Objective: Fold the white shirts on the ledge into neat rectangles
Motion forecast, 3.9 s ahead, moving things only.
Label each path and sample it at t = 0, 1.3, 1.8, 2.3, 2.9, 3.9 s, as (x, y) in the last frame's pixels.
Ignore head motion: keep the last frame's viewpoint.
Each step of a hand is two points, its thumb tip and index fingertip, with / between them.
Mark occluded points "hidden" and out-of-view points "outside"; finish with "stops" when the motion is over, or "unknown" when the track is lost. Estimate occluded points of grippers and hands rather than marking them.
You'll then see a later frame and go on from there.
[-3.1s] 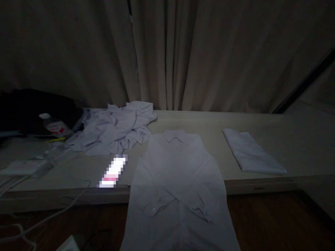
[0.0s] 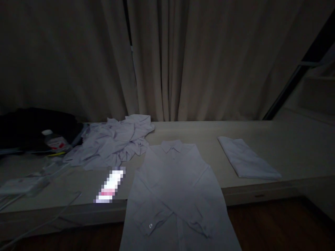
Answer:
white collared shirt: (177, 197) hidden (171, 168) (171, 153) (171, 156) (170, 157)

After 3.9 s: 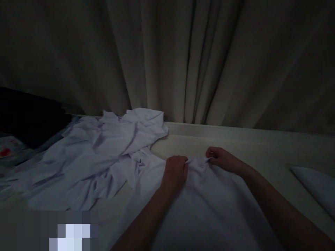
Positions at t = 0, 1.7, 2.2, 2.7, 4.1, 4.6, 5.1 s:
white collared shirt: (196, 208) hidden hidden outside outside outside outside

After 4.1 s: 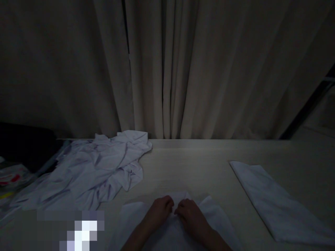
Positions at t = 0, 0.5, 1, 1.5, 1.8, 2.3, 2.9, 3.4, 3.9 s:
white collared shirt: (175, 227) (168, 227) (163, 229) (169, 227) (170, 224) (170, 224) (174, 231) stops
left hand: (171, 204)/(173, 209) (150, 212)/(157, 201) (132, 201)/(132, 205) (127, 201)/(125, 201) (127, 202)/(126, 208) (124, 196)/(124, 195) (149, 207)/(150, 197) (164, 211)/(163, 195) (172, 215)/(170, 197)
right hand: (180, 215)/(174, 215) (177, 212)/(171, 208) (178, 201)/(178, 200) unknown

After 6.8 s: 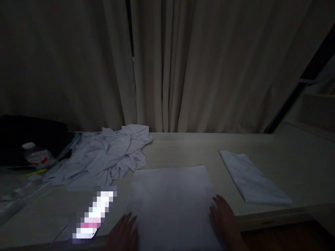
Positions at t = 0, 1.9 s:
right hand: (213, 209)/(215, 200) (200, 184)/(202, 174)

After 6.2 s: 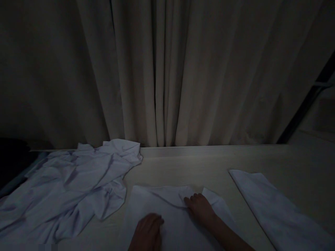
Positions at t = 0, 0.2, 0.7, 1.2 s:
white collared shirt: (177, 223) (179, 216) (187, 215) (188, 214)
left hand: (156, 234)/(164, 225) (169, 193)/(175, 187) (180, 187)/(180, 185) (179, 179)/(176, 178)
right hand: (190, 208)/(186, 202) (188, 205)/(185, 204) (210, 185)/(205, 179) (215, 178)/(214, 179)

